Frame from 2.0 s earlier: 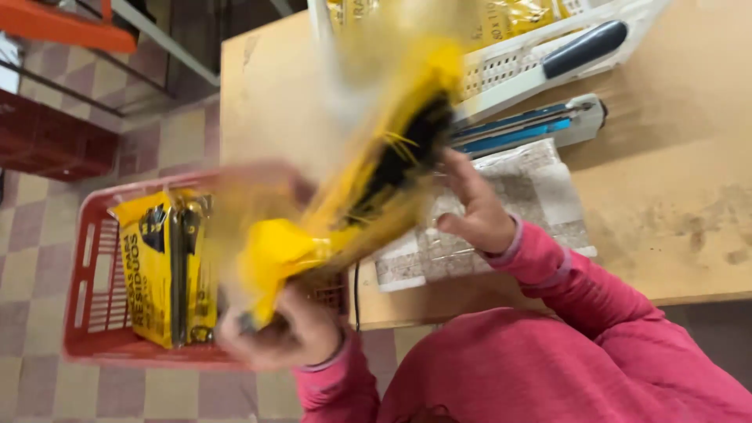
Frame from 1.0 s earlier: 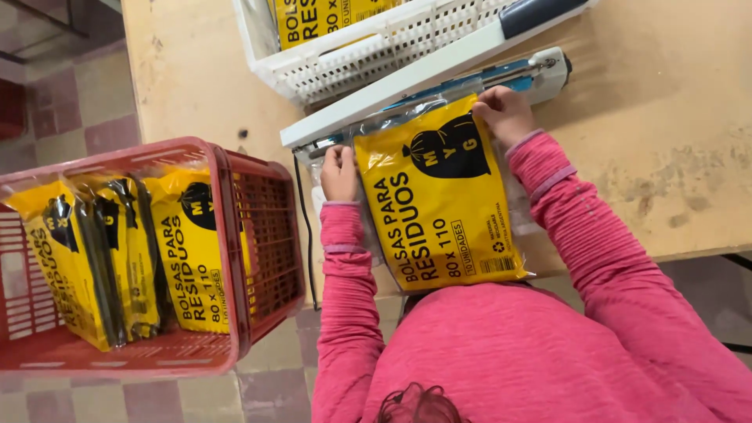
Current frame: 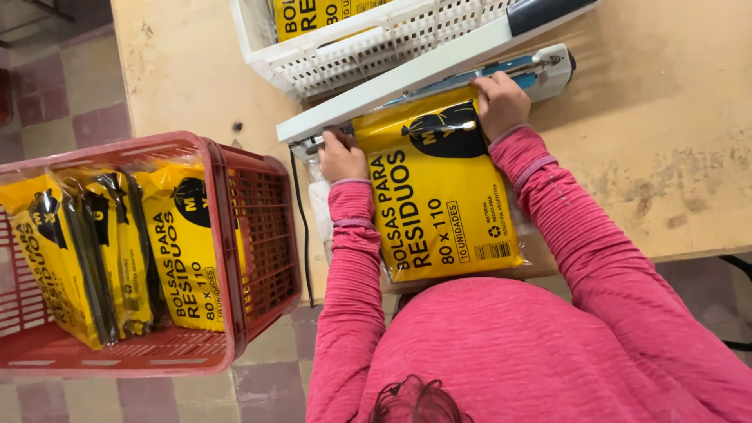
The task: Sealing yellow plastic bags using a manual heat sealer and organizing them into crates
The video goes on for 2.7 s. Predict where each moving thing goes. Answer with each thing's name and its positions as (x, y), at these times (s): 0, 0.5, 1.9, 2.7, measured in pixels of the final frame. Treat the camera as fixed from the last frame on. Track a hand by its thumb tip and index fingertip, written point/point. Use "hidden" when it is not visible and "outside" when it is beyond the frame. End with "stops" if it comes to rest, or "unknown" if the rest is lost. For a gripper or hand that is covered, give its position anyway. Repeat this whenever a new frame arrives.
left hand: (346, 141)/(339, 142) (351, 143)/(345, 144) (395, 180)/(363, 183) (396, 175)/(367, 183)
right hand: (477, 84)/(472, 78) (446, 68)/(446, 66) (412, 80)/(439, 72) (416, 83)/(443, 79)

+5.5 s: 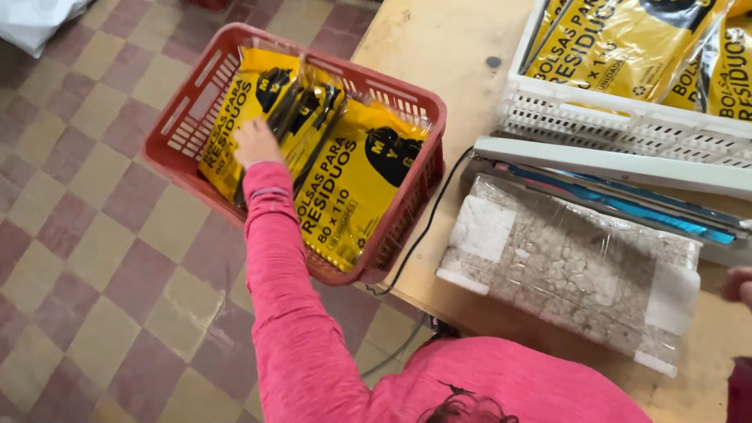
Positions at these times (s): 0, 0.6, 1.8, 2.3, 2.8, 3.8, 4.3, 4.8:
yellow pack of trash bags: (244, 120) (249, 121) (500, 106) (586, 289) (574, 288) (578, 283) (584, 277) (578, 282)
left hand: (265, 149)/(257, 125) (272, 141)/(263, 128) (397, 192)/(374, 207) (533, 245)/(519, 225) (524, 201)/(514, 203) (524, 190)/(514, 188) (526, 189)/(513, 191) (517, 191)/(516, 188)
right hand: (748, 282)/(732, 273) (643, 283)/(635, 281) (557, 258)/(600, 190) (622, 286)/(647, 271) (653, 239)/(656, 242) (674, 222)/(674, 223) (689, 221)/(690, 218) (648, 161)/(657, 174)

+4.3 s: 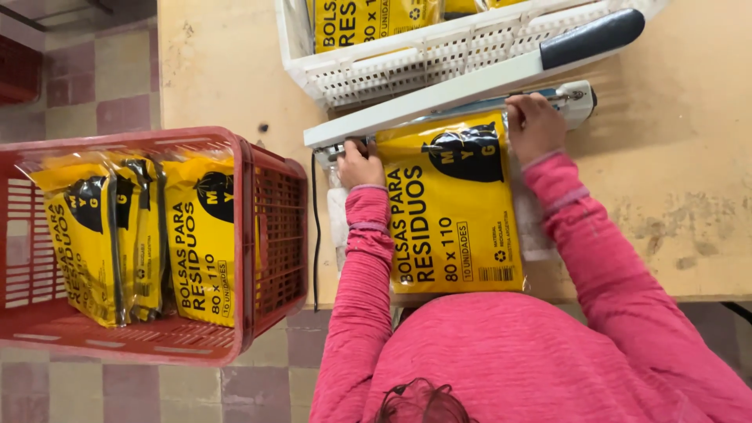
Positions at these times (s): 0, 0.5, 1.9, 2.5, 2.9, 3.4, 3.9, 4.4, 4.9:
yellow pack of trash bags: (449, 202) (450, 206) (452, 207) (446, 210) (450, 201) (441, 217) (439, 220) (427, 177) (421, 200)
manual heat sealer with lever: (458, 94) (455, 100) (454, 124) (451, 116) (453, 92) (460, 88) stops
left hand: (372, 144)/(362, 153) (366, 150)/(362, 149) (409, 193)/(383, 197) (410, 199)/(377, 186) (402, 191)/(387, 191) (394, 229)/(384, 229) (390, 241)/(377, 238) (368, 231)/(346, 226) (297, 196)/(303, 195)
right hand: (506, 105)/(505, 103) (440, 74)/(458, 78) (431, 102)/(461, 94) (429, 105)/(458, 99) (442, 61)/(445, 58) (433, 139)/(436, 133) (493, 151)/(502, 142) (481, 203)/(485, 190) (474, 219)/(477, 214)

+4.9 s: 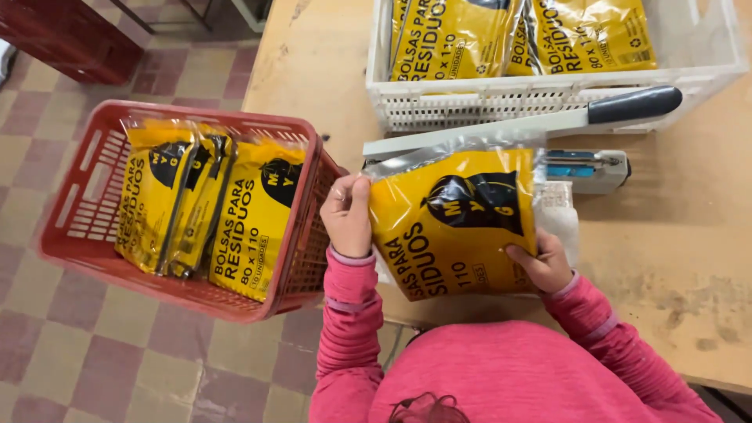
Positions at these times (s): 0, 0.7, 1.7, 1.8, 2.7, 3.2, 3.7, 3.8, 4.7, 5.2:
yellow pack of trash bags: (456, 221) (461, 221) (438, 53) stops
yellow pack of trash bags: (150, 194) (150, 194) (150, 194) (146, 189) (255, 214) (232, 199) (415, 214) (448, 241) (474, 241) (481, 237)
left hand: (363, 177)/(366, 178) (337, 209)/(334, 213) (196, 206)/(165, 184) (178, 193)/(168, 182) (223, 178)/(193, 165) (183, 165)/(162, 163) (323, 243)/(273, 229) (378, 227)/(360, 207) (415, 181)/(411, 181) (415, 177)/(416, 172)
right hand: (504, 245)/(508, 240) (514, 239)/(517, 232) (536, 124)/(529, 97) (524, 155)/(513, 138) (485, 221)/(476, 217) (468, 235)/(459, 228) (447, 219)/(459, 185) (499, 216)/(510, 193) (538, 182)/(542, 180) (545, 164)/(533, 167)

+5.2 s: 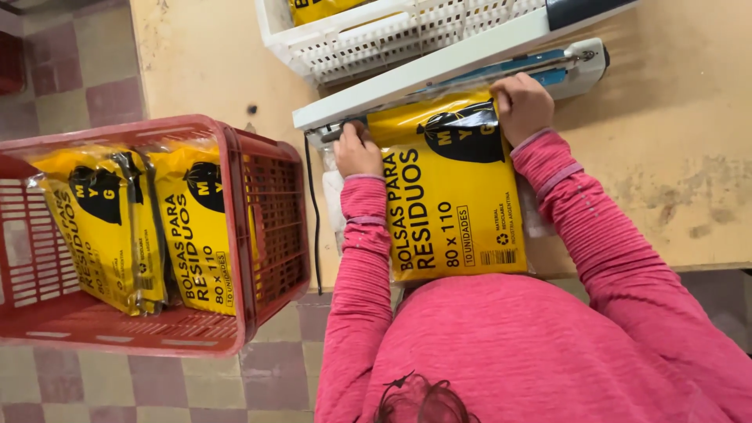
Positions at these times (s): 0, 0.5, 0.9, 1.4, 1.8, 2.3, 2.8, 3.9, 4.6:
yellow pack of trash bags: (449, 190) (446, 188) (453, 188) (451, 194) (452, 189) (453, 191) (451, 191) (447, 190) (426, 206)
manual heat sealer with lever: (456, 68) (456, 68) (460, 76) (459, 94) (462, 98) (460, 98) (456, 96) (424, 93) (424, 93)
left hand: (362, 137)/(362, 131) (361, 140)/(354, 134) (360, 136)/(358, 136) (385, 160)/(365, 153) (399, 174)/(368, 163) (402, 175)/(376, 172) (414, 179)/(378, 172) (407, 185)/(393, 185) (311, 222)/(311, 217)
right hand: (504, 84)/(491, 90) (494, 82)/(483, 81) (435, 44)/(461, 62) (456, 64)/(467, 68) (457, 65)/(470, 70) (458, 64)/(470, 70) (457, 63)/(467, 70) (489, 155)/(505, 120) (479, 213)/(480, 195)

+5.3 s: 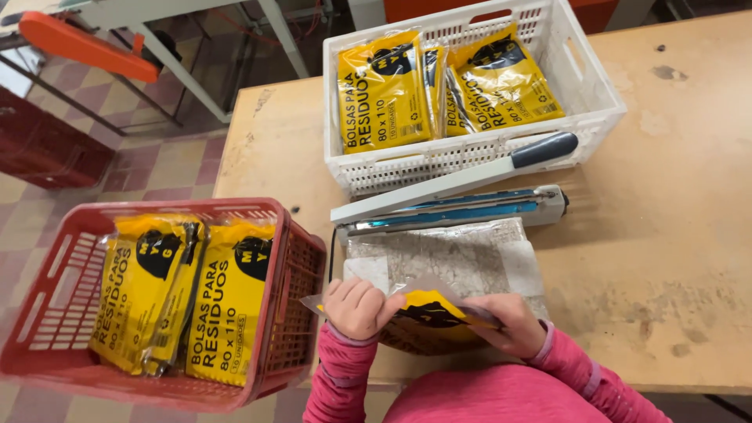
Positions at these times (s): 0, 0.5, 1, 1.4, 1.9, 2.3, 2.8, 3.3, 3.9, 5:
yellow pack of trash bags: (425, 317) (417, 179) (384, 102) stops
yellow pack of trash bags: (139, 291) (139, 291) (139, 291) (139, 291) (140, 280) (143, 273) (231, 298) (168, 265) (441, 291) (460, 292)
left hand: (406, 299)/(372, 311) (251, 392)/(257, 387) (190, 309)/(174, 312) (186, 301)/(145, 278) (179, 300)/(143, 271) (178, 276)/(173, 271) (201, 273)/(187, 275) (155, 263)/(139, 268) (376, 291)/(357, 280) (436, 248)/(423, 230)
right hand: (473, 326)/(462, 305) (464, 163)/(471, 149) (433, 95)/(434, 87) (457, 251)/(447, 243) (442, 289)/(435, 285) (439, 294)/(432, 291) (446, 287)/(440, 285) (425, 292)/(419, 288) (479, 274)/(486, 258) (491, 205)/(491, 203)

